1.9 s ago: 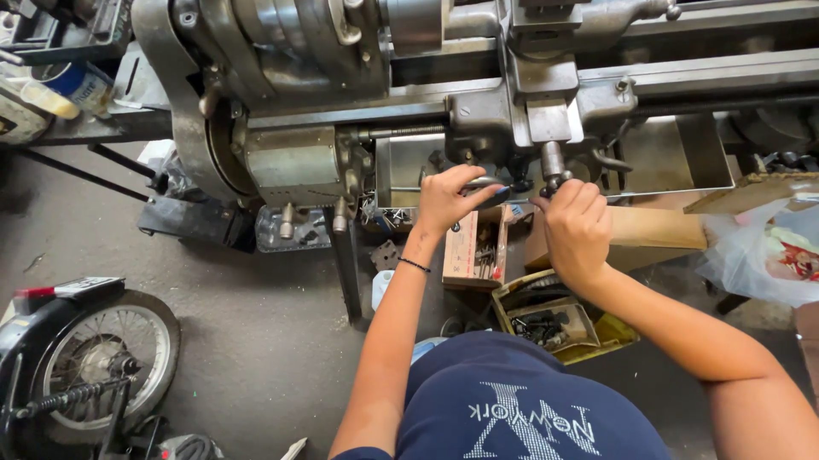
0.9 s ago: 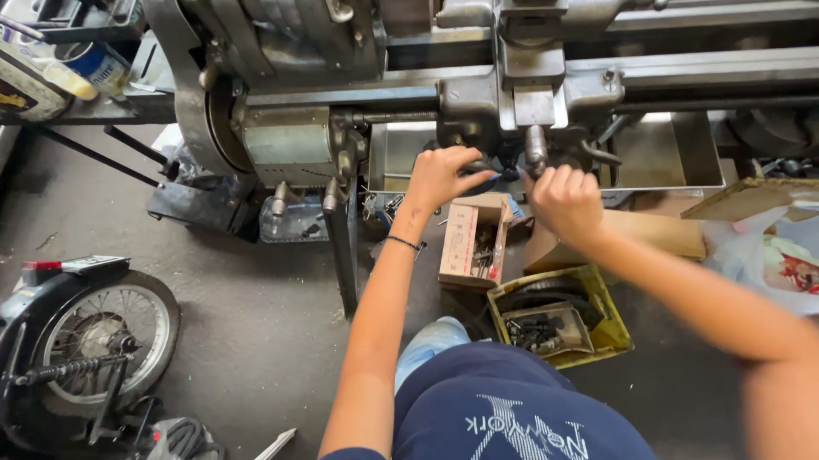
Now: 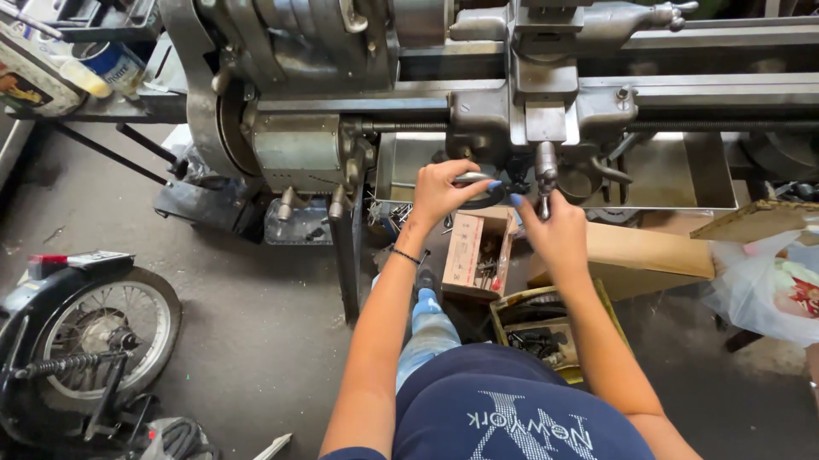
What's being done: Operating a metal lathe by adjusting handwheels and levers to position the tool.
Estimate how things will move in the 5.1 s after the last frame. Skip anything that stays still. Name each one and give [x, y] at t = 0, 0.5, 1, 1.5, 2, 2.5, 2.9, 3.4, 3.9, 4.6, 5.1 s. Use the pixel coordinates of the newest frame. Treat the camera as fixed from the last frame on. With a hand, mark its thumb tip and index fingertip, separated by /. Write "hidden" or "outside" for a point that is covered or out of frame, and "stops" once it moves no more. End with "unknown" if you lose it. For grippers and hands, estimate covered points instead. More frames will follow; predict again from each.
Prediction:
left hand: [493, 183]/[480, 173] [493, 183]/[480, 174] [481, 182]/[470, 175] [479, 179]/[467, 173] [478, 178]/[467, 174] [478, 177]/[466, 175] [473, 178]/[463, 178] stops
right hand: [509, 200]/[540, 212] [523, 185]/[538, 207] [537, 188]/[544, 202] [528, 208]/[533, 208] [548, 206]/[556, 199] [539, 174]/[540, 202] [531, 171]/[543, 203] [520, 185]/[558, 205] [518, 191]/[567, 193] stops

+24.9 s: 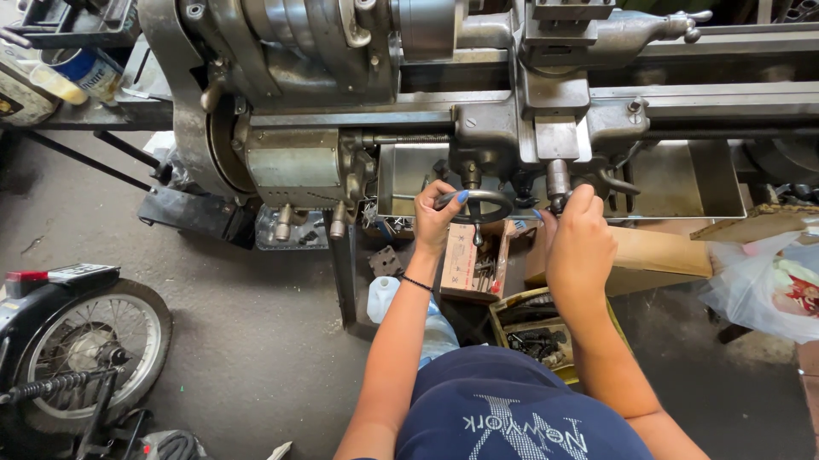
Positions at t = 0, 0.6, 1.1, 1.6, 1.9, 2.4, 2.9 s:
metal cross-slide ball crank: [559, 202] [563, 202] [565, 206] [565, 207] [568, 208] [569, 204] [577, 207]
left hand: [470, 192]/[461, 196] [512, 202]/[483, 194] [511, 205]/[517, 211] [511, 201]/[510, 207] [522, 213]/[521, 191] [478, 196]/[479, 190] [529, 221]/[527, 212]
right hand: [540, 217]/[577, 207] [537, 227]/[581, 209] [567, 217]/[568, 226] [552, 216]/[568, 225] [582, 226]/[584, 237] [539, 234]/[552, 240] [579, 220]/[583, 233]

